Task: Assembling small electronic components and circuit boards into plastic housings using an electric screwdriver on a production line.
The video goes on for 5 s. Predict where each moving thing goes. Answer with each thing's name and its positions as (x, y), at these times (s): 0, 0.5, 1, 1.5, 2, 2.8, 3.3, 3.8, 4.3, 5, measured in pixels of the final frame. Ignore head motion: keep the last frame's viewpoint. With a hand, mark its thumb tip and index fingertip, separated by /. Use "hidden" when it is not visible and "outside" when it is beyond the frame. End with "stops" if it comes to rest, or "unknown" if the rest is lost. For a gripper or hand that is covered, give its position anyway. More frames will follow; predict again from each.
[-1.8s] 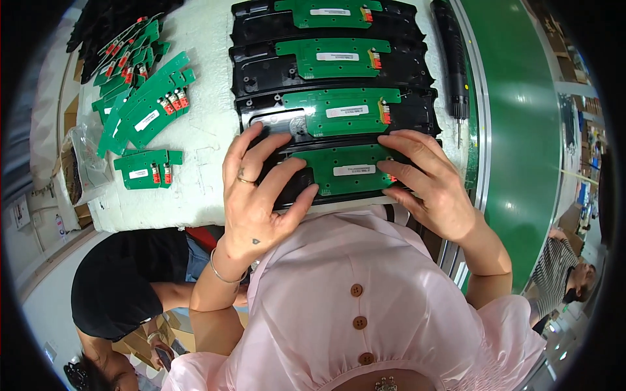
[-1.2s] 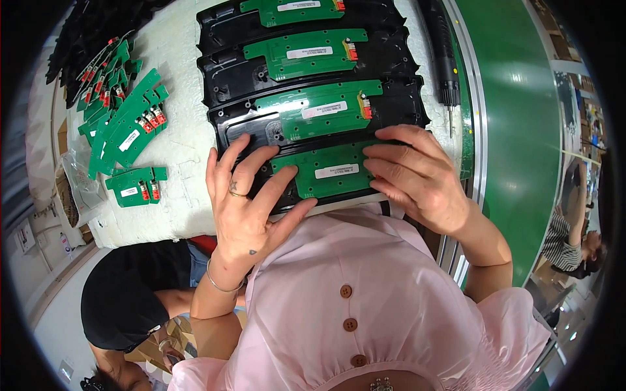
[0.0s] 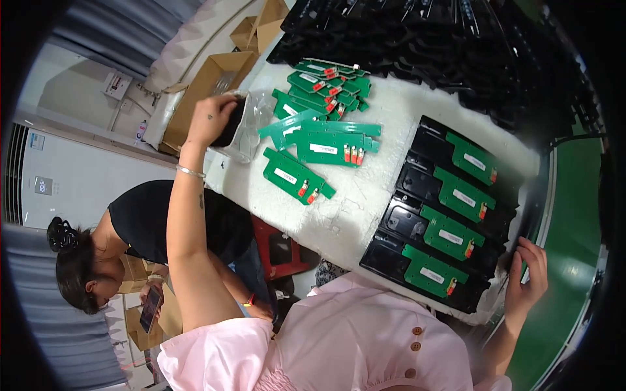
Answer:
black electric screwdriver: (518, 244) (521, 231) (547, 208) (573, 243) (569, 225) (549, 233) (562, 226) (586, 281) (574, 246) (551, 217)
handful of small black screws: hidden hidden hidden hidden hidden (242, 91) (261, 82) (441, 190) (455, 201) (447, 193)
left hand: (234, 101)/(234, 96) (233, 90)/(231, 102) (227, 83)/(221, 88) (224, 90)/(219, 90) (224, 83)/(224, 87) (230, 89)/(235, 78) (249, 71)/(256, 68) (452, 168)/(460, 170) (463, 172)/(469, 184) (451, 161)/(458, 177)
right hand: (517, 255)/(521, 249) (533, 227)/(539, 217) (542, 206)/(547, 194) (584, 229)/(592, 206) (574, 216)/(581, 191) (545, 211)/(555, 197) (558, 209)/(566, 189) unknown

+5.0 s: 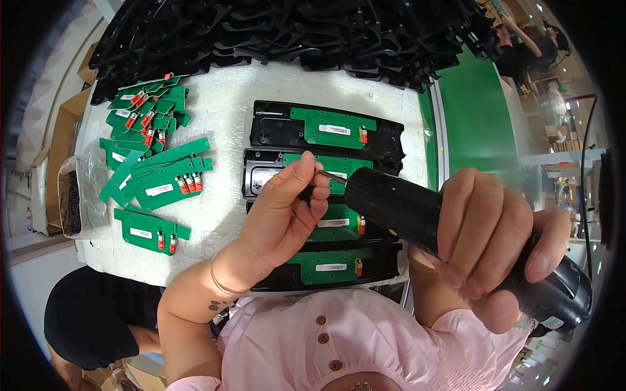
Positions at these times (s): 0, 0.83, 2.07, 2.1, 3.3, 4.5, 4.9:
black electric screwdriver: (468, 235) (418, 61) (456, 174) (456, 173) (390, 39) (378, 43) (345, 28)
handful of small black screws: (306, 194) (322, 203) (298, 191) (298, 191) (300, 186) (304, 189) (306, 199)
left hand: (300, 154)/(316, 168) (321, 173)/(347, 177) (293, 160)/(308, 159) (293, 160)/(307, 160) (316, 173)/(330, 175) (296, 152)/(331, 157) (313, 167)/(332, 173)
right hand: (479, 328)/(533, 273) (395, 52)/(393, 32) (512, 225)/(543, 165) (513, 229)/(545, 167) (364, 36)/(361, 21) (356, 43)/(347, 8) (315, 22)/(313, 10)

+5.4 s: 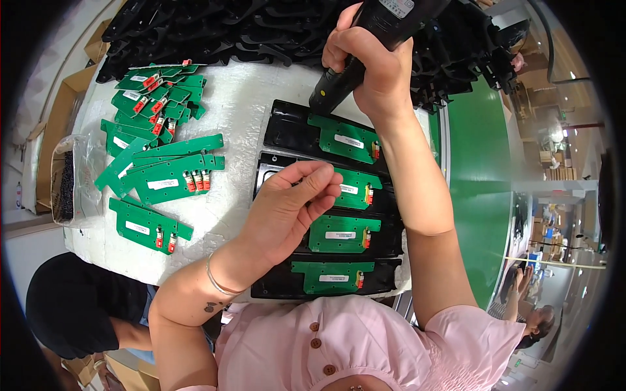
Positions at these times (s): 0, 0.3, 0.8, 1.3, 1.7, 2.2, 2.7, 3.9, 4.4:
black electric screwdriver: (370, 39) (477, 127) (476, 194) (427, 95) (423, 93) (483, 230) (454, 122) (491, 232) (491, 220)
handful of small black screws: (304, 194) (299, 192) (311, 195) (324, 211) (310, 204) (312, 207) (330, 217) (316, 211) (319, 214)
left hand: (320, 170)/(330, 168) (303, 156)/(314, 155) (301, 154)/(334, 165) (331, 179)/(349, 181) (326, 176)/(334, 174) (312, 169)/(324, 178) (335, 187)/(357, 189) (322, 174)/(336, 179) (322, 179)/(334, 186)
right hand: (341, 25)/(344, 24) (490, 135)/(508, 74) (499, 207)/(532, 150) (394, 95)/(392, 71) (387, 98)/(387, 77) (514, 278)/(547, 233) (432, 112)/(437, 90) (518, 272)/(541, 234) (524, 251)/(536, 213)

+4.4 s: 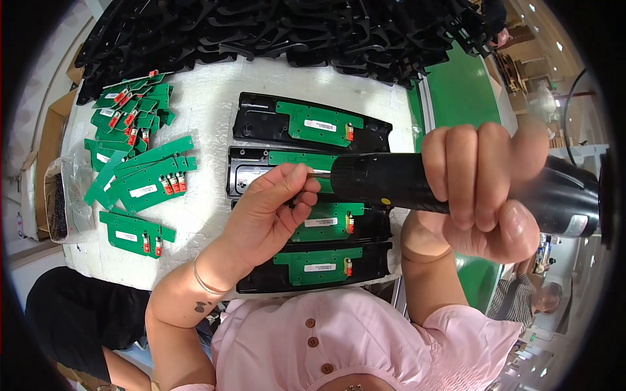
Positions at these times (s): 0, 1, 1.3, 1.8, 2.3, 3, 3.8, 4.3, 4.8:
black electric screwdriver: (468, 186) (419, 63) (425, 68) (469, 219) (427, 59) (411, 48) (463, 143) (435, 94) (440, 100)
handful of small black screws: (291, 202) (294, 196) (285, 194) (295, 208) (313, 217) (296, 204) (308, 214) (312, 223) (291, 204)
left hand: (290, 166)/(304, 172) (311, 186)/(322, 179) (300, 178)/(312, 170) (290, 175)/(309, 178) (313, 188)/(336, 191) (307, 183)/(319, 178) (305, 178)/(339, 185) (321, 195)/(340, 197) (307, 184)/(320, 181)
right hand: (515, 221)/(525, 172) (394, 58)/(394, 45) (404, 66)/(407, 50) (494, 286)/(545, 227) (407, 48)/(411, 38) (389, 40)/(389, 33) (450, 136)/(463, 87) (409, 89)/(410, 70) (415, 98)/(419, 79)

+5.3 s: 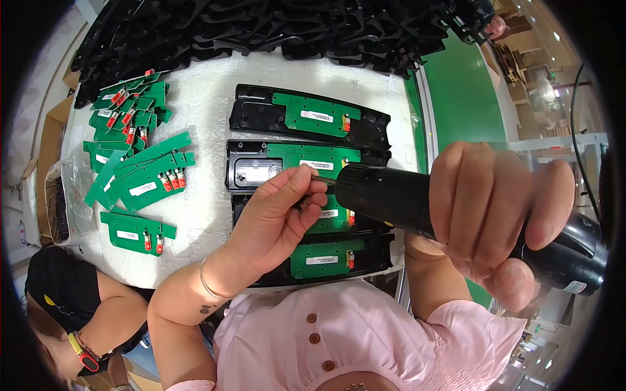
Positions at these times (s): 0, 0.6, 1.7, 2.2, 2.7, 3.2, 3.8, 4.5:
black electric screwdriver: (469, 215) (447, 73) (454, 103) (483, 256) (447, 128) (436, 118) (429, 115) (453, 181)
handful of small black screws: (298, 204) (312, 215) hidden (312, 219) (329, 232) (317, 218) (306, 210) (318, 218)
left hand: (293, 168)/(312, 173) (315, 189)/(332, 189) (342, 170)/(347, 167) (320, 183)/(332, 192) (332, 204)/(357, 210) (342, 210)/(349, 213) (328, 199)/(339, 194) (317, 180)/(346, 192)
right hand: (492, 283)/(543, 229) (431, 58)/(433, 49) (486, 99)/(485, 96) (502, 312)/(548, 269) (427, 124)/(420, 83) (405, 115)/(402, 83) (388, 115)/(392, 99) (448, 182)/(475, 132)

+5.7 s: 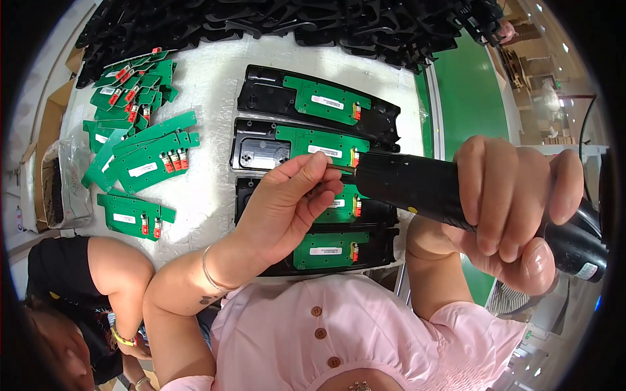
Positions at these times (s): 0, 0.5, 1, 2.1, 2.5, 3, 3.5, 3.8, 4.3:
black electric screwdriver: (481, 202) (426, 81) (406, 66) (438, 136) (433, 143) (484, 227) (457, 158) (456, 156) (485, 199)
handful of small black screws: (308, 194) (335, 206) (311, 188) (335, 226) (321, 204) (317, 208) (333, 217) (322, 207) (314, 205)
left hand: (308, 155)/(325, 162) (331, 174)/(357, 176) (338, 177)/(349, 177) (356, 209)/(374, 212) (347, 196)/(358, 190) (328, 177)/(346, 180) (338, 185)/(362, 192) (347, 197)/(358, 202) (334, 182)/(346, 182)
right hand: (523, 258)/(558, 208) (395, 81)/(387, 46) (364, 73)/(362, 54) (410, 135)/(410, 96) (385, 142)/(396, 122) (522, 280)/(555, 241) (441, 152)/(453, 120) (436, 155)/(442, 124) (498, 221)/(528, 182)

